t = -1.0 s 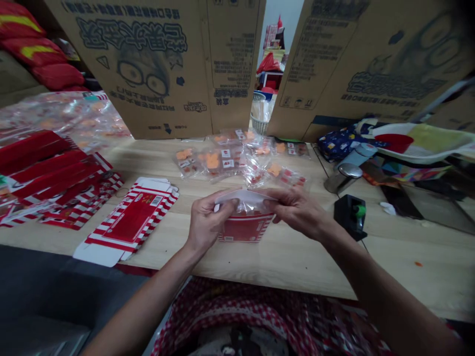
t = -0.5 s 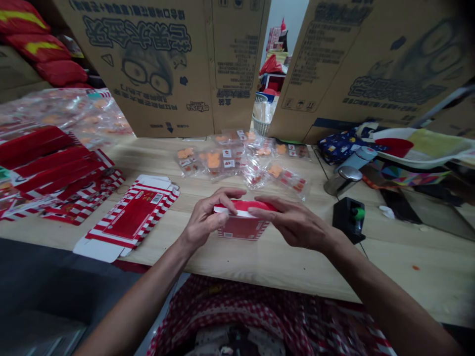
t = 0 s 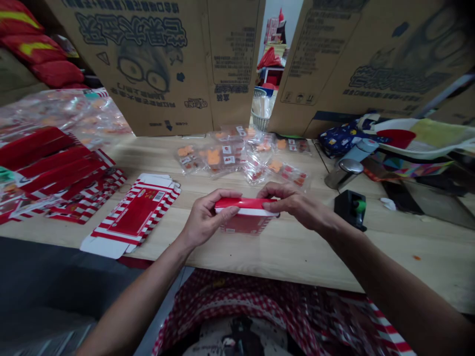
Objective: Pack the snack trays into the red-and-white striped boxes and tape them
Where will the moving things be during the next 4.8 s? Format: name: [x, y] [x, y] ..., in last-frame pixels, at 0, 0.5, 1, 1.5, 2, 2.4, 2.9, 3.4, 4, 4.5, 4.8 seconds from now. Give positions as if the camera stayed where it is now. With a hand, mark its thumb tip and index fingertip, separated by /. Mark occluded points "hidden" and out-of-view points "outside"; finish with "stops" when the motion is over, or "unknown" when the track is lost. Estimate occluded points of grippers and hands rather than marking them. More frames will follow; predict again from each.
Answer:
red-and-white striped box: [246, 215] [245, 217] [249, 216] [250, 216] [259, 221] [292, 213] [293, 214] [296, 218] [291, 225] [253, 210] [243, 214]
strip of clear tape: hidden hidden hidden hidden hidden hidden hidden [374, 243] [287, 221] [280, 223] [277, 224]
left hand: [238, 209]/[239, 196] [235, 207]/[244, 202] [233, 205]/[241, 204] [231, 203]/[241, 203] [249, 215]/[265, 211] [290, 210]/[293, 207] [288, 211]/[290, 208] [286, 213]/[288, 215] [280, 230]/[294, 227] [265, 228]/[265, 232] [241, 222]/[244, 212]
right hand: [264, 207]/[258, 205] [268, 208]/[247, 200] [274, 212]/[265, 208] [278, 212]/[270, 214] [296, 219]/[281, 208] [360, 212]/[357, 217] [367, 230]/[374, 234] [354, 240]/[361, 252] [291, 222]/[299, 199] [270, 231]/[282, 212] [279, 231]/[283, 212]

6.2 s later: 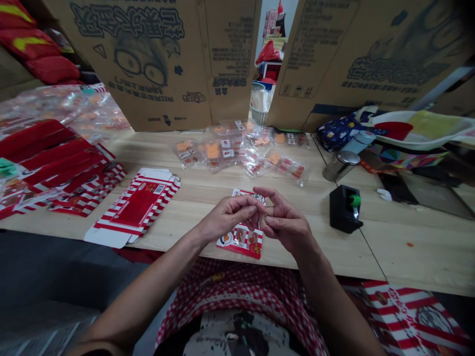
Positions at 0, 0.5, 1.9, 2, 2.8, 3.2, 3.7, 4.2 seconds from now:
red-and-white striped box: [243, 224] [243, 224] [257, 192] [255, 191] [253, 194] [249, 193] [250, 192] [258, 193]
strip of clear tape: [260, 210] [255, 209] [260, 179] [258, 179] [256, 180] [256, 178] hidden hidden
left hand: [261, 210]/[265, 214] [255, 205]/[246, 207] [249, 183]/[258, 180] [248, 182]/[254, 180] [255, 178]/[255, 184] [248, 172]/[255, 176] [253, 183]/[263, 178] [254, 190]/[262, 182]
right hand: [266, 220]/[253, 192] [256, 214]/[251, 193] [268, 181]/[270, 158] [263, 179]/[264, 159] [256, 188]/[261, 168] [256, 186]/[267, 165] [260, 185]/[268, 167] [271, 199]/[279, 174]

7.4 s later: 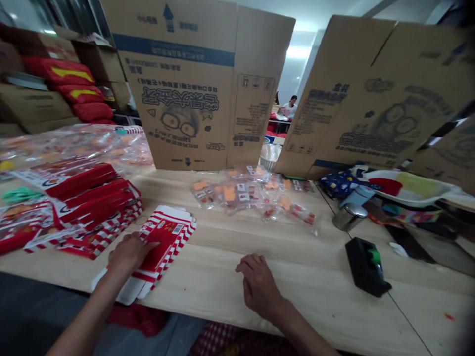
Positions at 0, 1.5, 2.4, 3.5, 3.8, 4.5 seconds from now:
red-and-white striped box: hidden [271, 252] [272, 258] [277, 247] [277, 245] [273, 302]
right hand: [248, 282]/[235, 275] [296, 222]/[283, 224] [301, 254]/[293, 254] [318, 217]/[298, 220] [314, 213]/[300, 218] [294, 248]/[295, 255]

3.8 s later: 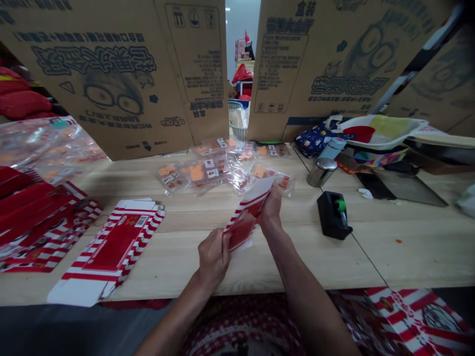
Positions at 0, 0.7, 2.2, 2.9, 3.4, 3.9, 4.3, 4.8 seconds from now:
red-and-white striped box: [246, 218] [244, 268] [250, 277] [242, 271] [227, 244] [220, 236] [218, 243] [233, 230]
left hand: [227, 232]/[228, 244] [224, 220]/[228, 228] [245, 233]/[246, 231] [237, 244]/[225, 211] [213, 214]/[211, 188] [197, 215]/[201, 207] [190, 240]/[203, 233] [227, 226]/[238, 215]
right hand: [273, 179]/[261, 188] [257, 218]/[259, 225] [260, 238]/[261, 237] [265, 241]/[262, 228] [258, 210]/[252, 209] [245, 217]/[240, 220] [249, 239]/[238, 238] [279, 220]/[268, 208]

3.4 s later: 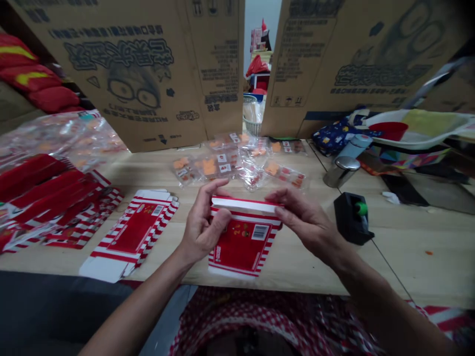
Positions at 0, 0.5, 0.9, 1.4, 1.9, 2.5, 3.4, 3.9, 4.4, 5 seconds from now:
red-and-white striped box: [242, 237] [234, 229] [232, 236] [247, 224] [276, 215] [272, 217] [265, 219] [231, 205] [224, 224] [231, 235]
snack tray in clear wrapper: [286, 175] [286, 175] [286, 175] [286, 175] [286, 175] [286, 175] [286, 175] [286, 175] [271, 178] [286, 175]
left hand: [229, 207]/[227, 181] [211, 208]/[214, 199] [205, 231]/[217, 225] [241, 220]/[253, 210] [269, 210]/[277, 200] [267, 211]/[275, 204] [257, 223]/[268, 215] [218, 202]/[216, 195] [238, 209]/[231, 205] [241, 198]/[238, 198]
right hand: [274, 206]/[268, 205] [259, 212]/[255, 215] [263, 234]/[252, 232] [295, 218]/[284, 204] [358, 216]/[357, 222] [357, 243]/[358, 252] [262, 213]/[268, 188] unknown

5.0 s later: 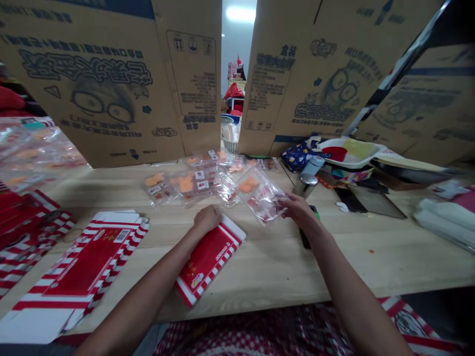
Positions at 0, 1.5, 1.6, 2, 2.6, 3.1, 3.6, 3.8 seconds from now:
red-and-white striped box: [210, 257] [217, 293] [217, 293] [221, 299] [221, 301] [213, 304] [201, 236] [209, 232]
snack tray in clear wrapper: [260, 193] [238, 191] [239, 197] [249, 210] [239, 215] [209, 246] hidden hidden
left hand: [221, 216]/[217, 216] [206, 243]/[204, 237] [205, 244]/[207, 235] [210, 243]/[212, 234] [205, 249]/[206, 247] [201, 249]/[199, 235] [170, 220]/[173, 237] [180, 218]/[189, 231]
right hand: [277, 200]/[275, 199] [265, 190]/[262, 170] [266, 194]/[262, 176] [269, 192]/[258, 184] [252, 194]/[239, 187] [226, 256]/[213, 259] [234, 236]/[236, 209] [234, 234]/[221, 216]

